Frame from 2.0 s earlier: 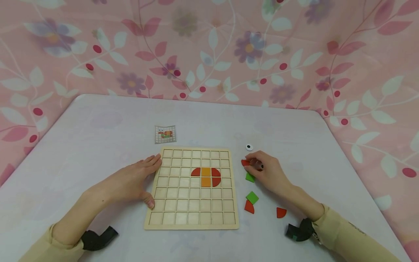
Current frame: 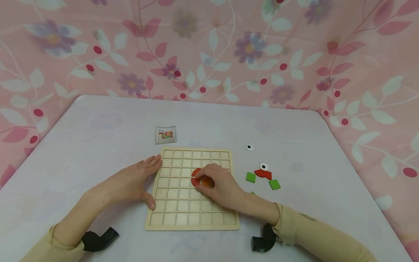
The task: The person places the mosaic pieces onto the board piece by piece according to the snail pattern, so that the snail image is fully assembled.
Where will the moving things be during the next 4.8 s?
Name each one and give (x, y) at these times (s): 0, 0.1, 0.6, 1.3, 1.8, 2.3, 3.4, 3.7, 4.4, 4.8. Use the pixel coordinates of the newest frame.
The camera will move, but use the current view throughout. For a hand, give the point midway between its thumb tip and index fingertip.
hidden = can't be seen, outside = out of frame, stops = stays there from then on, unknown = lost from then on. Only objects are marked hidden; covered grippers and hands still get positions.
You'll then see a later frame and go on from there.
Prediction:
red quarter-circle tile: (260, 173) (260, 173) (260, 173) (260, 173) (260, 173) (258, 172) (248, 167) (247, 166) (242, 169) (230, 187)
right hand: (194, 185) (194, 185) (197, 183) (243, 179) (258, 174) (257, 174) (246, 168) (244, 167) (237, 170) (225, 188)

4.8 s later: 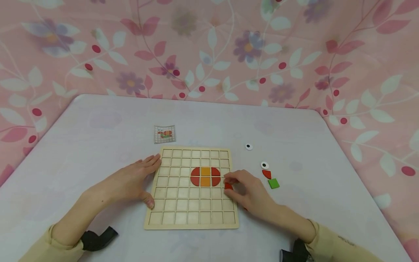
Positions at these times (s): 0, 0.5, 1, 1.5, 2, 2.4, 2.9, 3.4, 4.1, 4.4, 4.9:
red quarter-circle tile: (228, 186) (217, 192) stops
green square tile: (247, 178) (247, 178) (247, 178) (247, 178) (247, 178) (246, 178) (238, 180) (217, 192) (206, 193) stops
right hand: (224, 187) (212, 194) (210, 194) (221, 189) (247, 181) (248, 181) (239, 183) (217, 195) (205, 195) (205, 195) (224, 193)

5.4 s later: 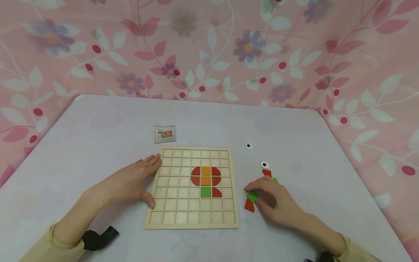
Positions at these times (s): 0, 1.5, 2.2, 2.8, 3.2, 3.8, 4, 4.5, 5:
green square tile: (252, 196) (214, 195) (196, 193) stops
green square tile: (275, 180) (275, 180) (275, 180) (275, 180) (275, 180) (275, 180) (274, 182) (273, 183) (260, 185)
right hand: (250, 196) (213, 197) (194, 195) (194, 195) (213, 192) (265, 183) (273, 183) (274, 186) (261, 188)

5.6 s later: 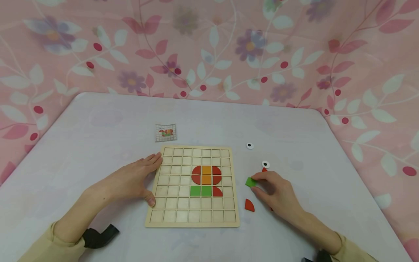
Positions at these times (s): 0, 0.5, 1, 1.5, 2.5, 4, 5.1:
red quarter-circle tile: (249, 206) (249, 206) (247, 202) (243, 194) (222, 191) (184, 191) (185, 190)
right hand: (252, 186) (248, 187) (245, 205) (244, 196) (223, 193) (182, 195) (234, 182)

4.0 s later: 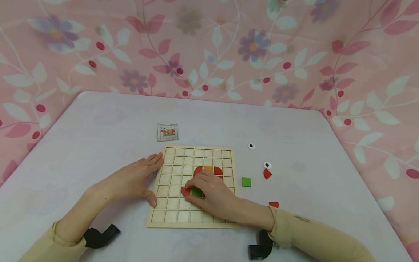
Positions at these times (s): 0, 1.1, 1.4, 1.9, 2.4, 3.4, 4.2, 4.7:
green square tile: (246, 182) (246, 182) (246, 181) (244, 181) (227, 184) (199, 183) (187, 181) (187, 180)
right hand: (184, 195) (236, 182) (249, 184) (247, 184) (229, 186) (199, 185) (187, 182) (192, 182)

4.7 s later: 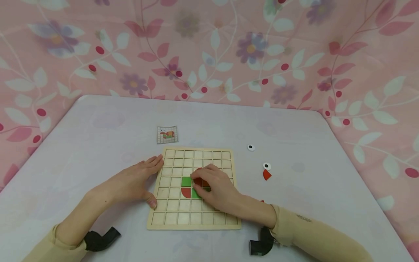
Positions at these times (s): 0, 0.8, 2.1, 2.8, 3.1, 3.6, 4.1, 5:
red quarter-circle tile: hidden (267, 176) (258, 177) (228, 178) (214, 179) (198, 175) (188, 172) (186, 172)
right hand: (191, 184) (267, 176) (256, 180) (226, 182) (209, 181) (197, 177) (188, 174) (210, 179)

